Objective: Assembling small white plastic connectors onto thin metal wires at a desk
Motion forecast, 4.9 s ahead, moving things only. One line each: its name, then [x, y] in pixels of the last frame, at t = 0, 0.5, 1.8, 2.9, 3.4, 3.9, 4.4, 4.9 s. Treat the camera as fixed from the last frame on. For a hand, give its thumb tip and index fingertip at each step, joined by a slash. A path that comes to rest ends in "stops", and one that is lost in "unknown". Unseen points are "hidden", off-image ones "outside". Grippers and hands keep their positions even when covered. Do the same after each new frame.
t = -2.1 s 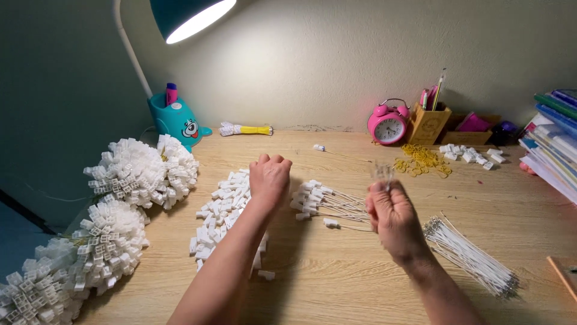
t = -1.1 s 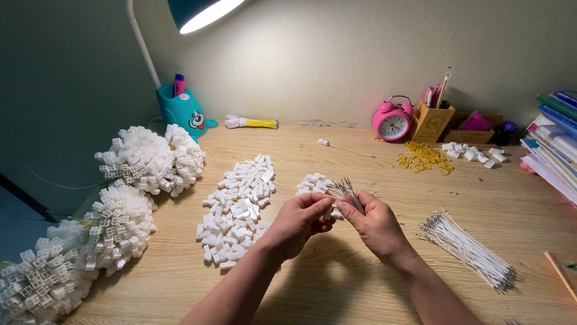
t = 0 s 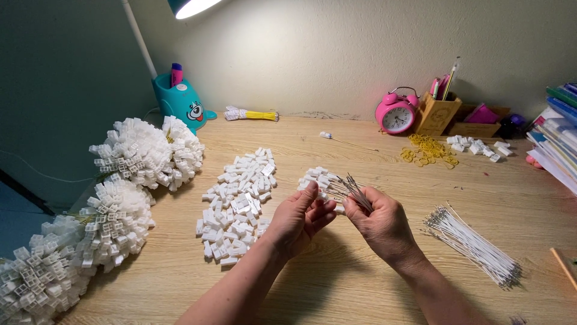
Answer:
small white plastic connector: [322, 195] [325, 198] [321, 209] stops
small white plastic connector: hidden hidden hidden hidden [322, 195] [332, 201] stops
left hand: [316, 182]/[320, 193] [321, 183]/[320, 198] [272, 179]/[271, 182] [330, 196]/[333, 190] [329, 199]/[330, 190] [336, 205]/[334, 197] [326, 202]/[330, 193] [326, 203]/[330, 194]
right hand: [347, 203]/[348, 209] [344, 205]/[345, 209] [354, 189]/[351, 191] [347, 199]/[347, 204] [355, 195]/[352, 198] [355, 204]/[355, 207] stops

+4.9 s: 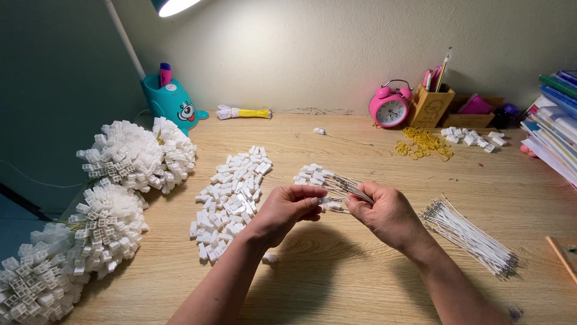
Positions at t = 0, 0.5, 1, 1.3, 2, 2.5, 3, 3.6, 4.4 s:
bundle of thin metal-tipped wires: [353, 190] [346, 196] [340, 200] [361, 175] [366, 172] [340, 191] [345, 184] [359, 186] [356, 190]
small white plastic connector: [324, 200] [327, 204] [326, 206] [312, 196] hidden hidden hidden hidden hidden
left hand: [321, 200]/[325, 190] [323, 203]/[327, 193] [323, 205]/[326, 197] [307, 200]/[312, 190] [277, 194]/[279, 185] [324, 189]/[326, 182] [322, 187]/[325, 189] [320, 193]/[324, 182] [318, 196]/[321, 185]
right hand: [350, 205]/[350, 207] [344, 211]/[344, 213] [342, 209]/[338, 214] [357, 180]/[352, 187] [361, 177]/[356, 187] [337, 201]/[334, 205] [343, 188]/[340, 203] [346, 191]/[344, 195] [346, 200]/[346, 204]

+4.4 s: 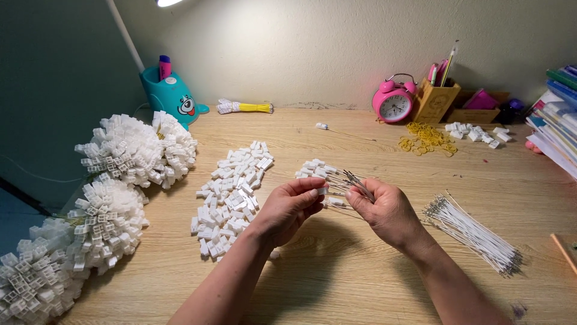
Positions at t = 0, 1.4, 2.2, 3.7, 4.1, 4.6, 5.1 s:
bundle of thin metal-tipped wires: [360, 186] [356, 190] [353, 183] [343, 187] stops
small white plastic connector: [274, 254] [274, 254] [274, 254] [272, 257] [285, 238] [300, 214] [315, 191]
left hand: [321, 192]/[324, 181] [326, 196]/[325, 180] [328, 195]/[329, 184] [272, 258]/[270, 253] [301, 226]/[304, 212] [323, 186]/[325, 191] [311, 187]/[315, 183]
right hand: [349, 196]/[350, 200] [346, 203]/[347, 205] [351, 187]/[347, 203] [336, 192]/[336, 198] [335, 191]/[335, 199] [333, 194]/[335, 203] [339, 196]/[339, 204]

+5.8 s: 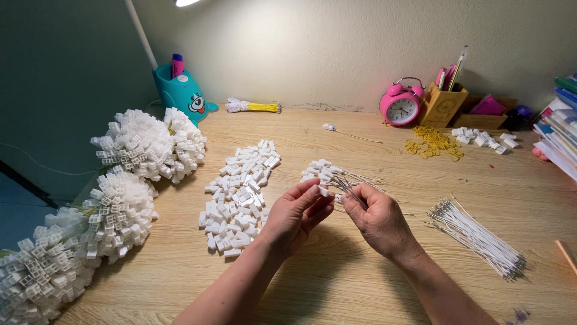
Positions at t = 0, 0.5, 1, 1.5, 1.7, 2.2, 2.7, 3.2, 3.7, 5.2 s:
bundle of thin metal-tipped wires: [351, 193] [349, 194] [350, 195] [350, 195] [350, 195] [354, 192] [354, 194] [351, 194] [344, 191] [441, 134]
left hand: [318, 187]/[318, 182] [321, 190]/[320, 185] [321, 191]/[321, 186] [319, 191]/[321, 188] [319, 192]/[322, 188] [311, 186]/[312, 181] [317, 189]/[320, 185] [323, 192]/[324, 189] [321, 189]/[321, 186] [296, 157]/[302, 152]
right hand: [344, 198]/[345, 207] [344, 198]/[344, 208] [345, 199]/[346, 209] [347, 202]/[350, 213] [347, 202]/[352, 213] [351, 202]/[356, 213] [349, 203]/[355, 214] [346, 199]/[350, 212] [341, 197]/[344, 205] [434, 146]/[427, 148]

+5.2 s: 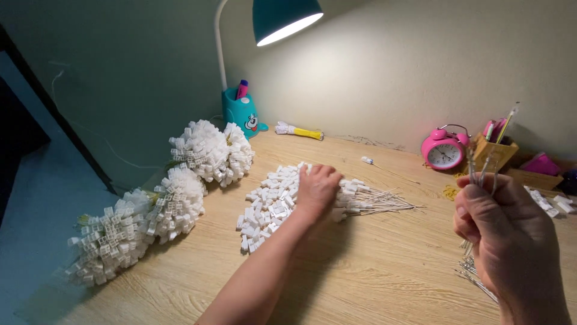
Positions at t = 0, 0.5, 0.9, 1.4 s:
bundle of thin metal-tipped wires: [477, 179] [469, 180] [436, 194] [360, 173]
left hand: [333, 182]/[340, 178] [327, 183]/[322, 183] [306, 200]/[306, 201] [307, 188]/[303, 198]
right hand: [469, 188]/[462, 189] [462, 194]/[451, 189] [431, 203]/[424, 203] [361, 184]/[355, 189]

